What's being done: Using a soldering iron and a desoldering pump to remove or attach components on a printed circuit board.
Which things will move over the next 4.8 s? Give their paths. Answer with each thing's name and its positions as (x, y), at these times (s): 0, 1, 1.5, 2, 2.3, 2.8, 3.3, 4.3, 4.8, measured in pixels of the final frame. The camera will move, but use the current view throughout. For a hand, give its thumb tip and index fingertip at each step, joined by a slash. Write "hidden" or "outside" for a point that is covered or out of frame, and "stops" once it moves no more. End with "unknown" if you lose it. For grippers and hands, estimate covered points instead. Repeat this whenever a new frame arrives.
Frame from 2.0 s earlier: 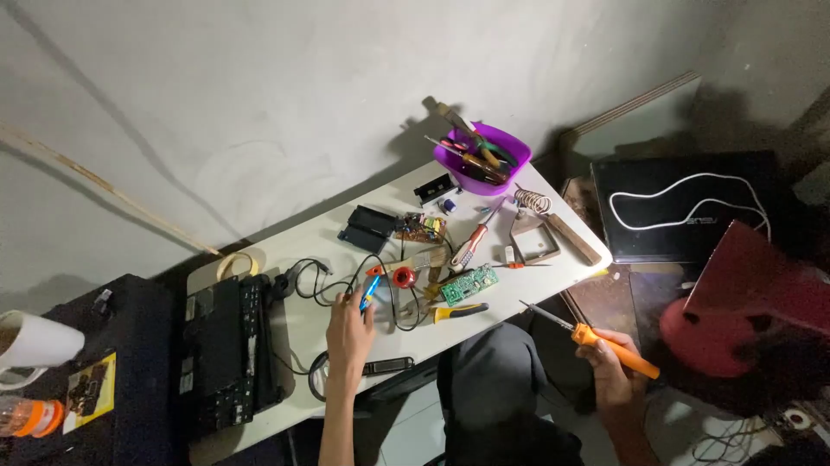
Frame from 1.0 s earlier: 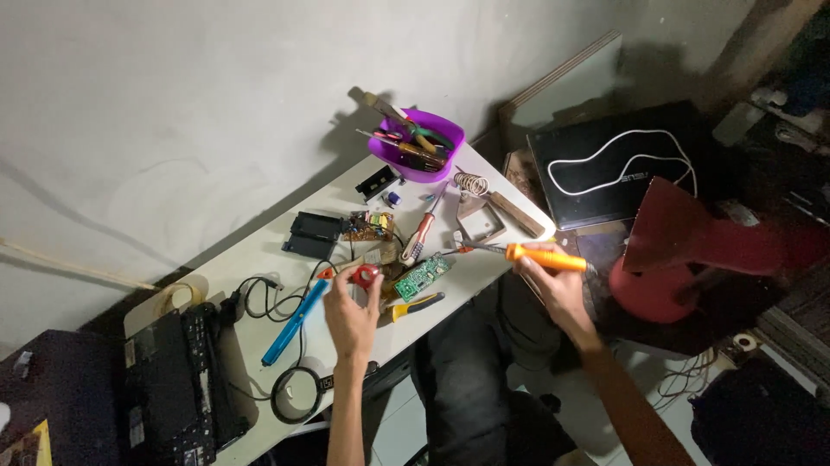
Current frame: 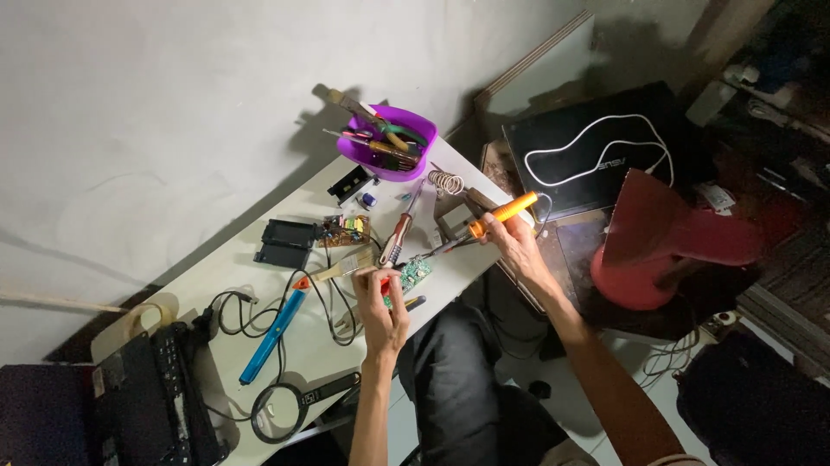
left hand: (396, 278)/(399, 273) (417, 277)/(416, 277) stops

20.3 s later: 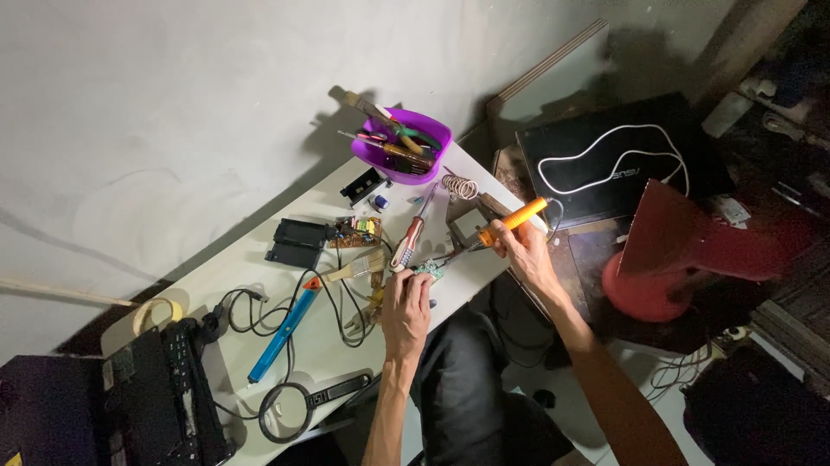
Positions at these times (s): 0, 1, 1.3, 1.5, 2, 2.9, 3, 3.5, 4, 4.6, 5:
blue desoldering pump: (283, 335) (283, 335) (283, 335) (283, 335) (283, 335) (285, 331) (277, 326) (333, 285) (370, 290) (302, 354) (296, 365)
small red solder wire spool: hidden hidden hidden hidden (375, 311) (298, 359) stops
left hand: (429, 279)/(428, 280) (430, 279)/(428, 278) (429, 279)/(428, 278) (428, 278)/(426, 277) (385, 299)/(384, 292) (293, 335)/(286, 324) (284, 328)/(274, 319) (344, 275)/(332, 273) (359, 272)/(385, 263) (271, 345)/(308, 348) (237, 363)/(300, 388)

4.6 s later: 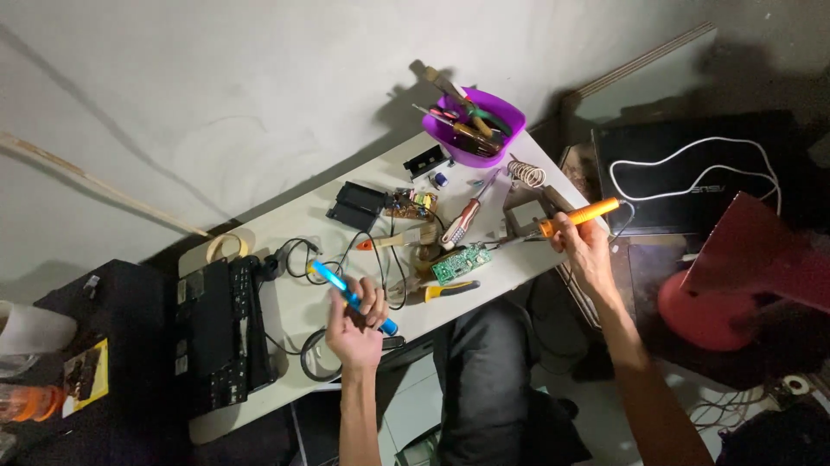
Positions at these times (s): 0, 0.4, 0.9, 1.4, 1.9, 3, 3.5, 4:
blue desoldering pump: (354, 299) (345, 310) (345, 300) (349, 286) (409, 235) (428, 227) stops
left hand: (326, 288)/(359, 297) (294, 298)/(343, 333) (307, 278)/(343, 317) (329, 274)/(344, 272) (404, 220)/(400, 211) (431, 223)/(431, 214) (424, 229)/(425, 220) (426, 228)/(424, 220)

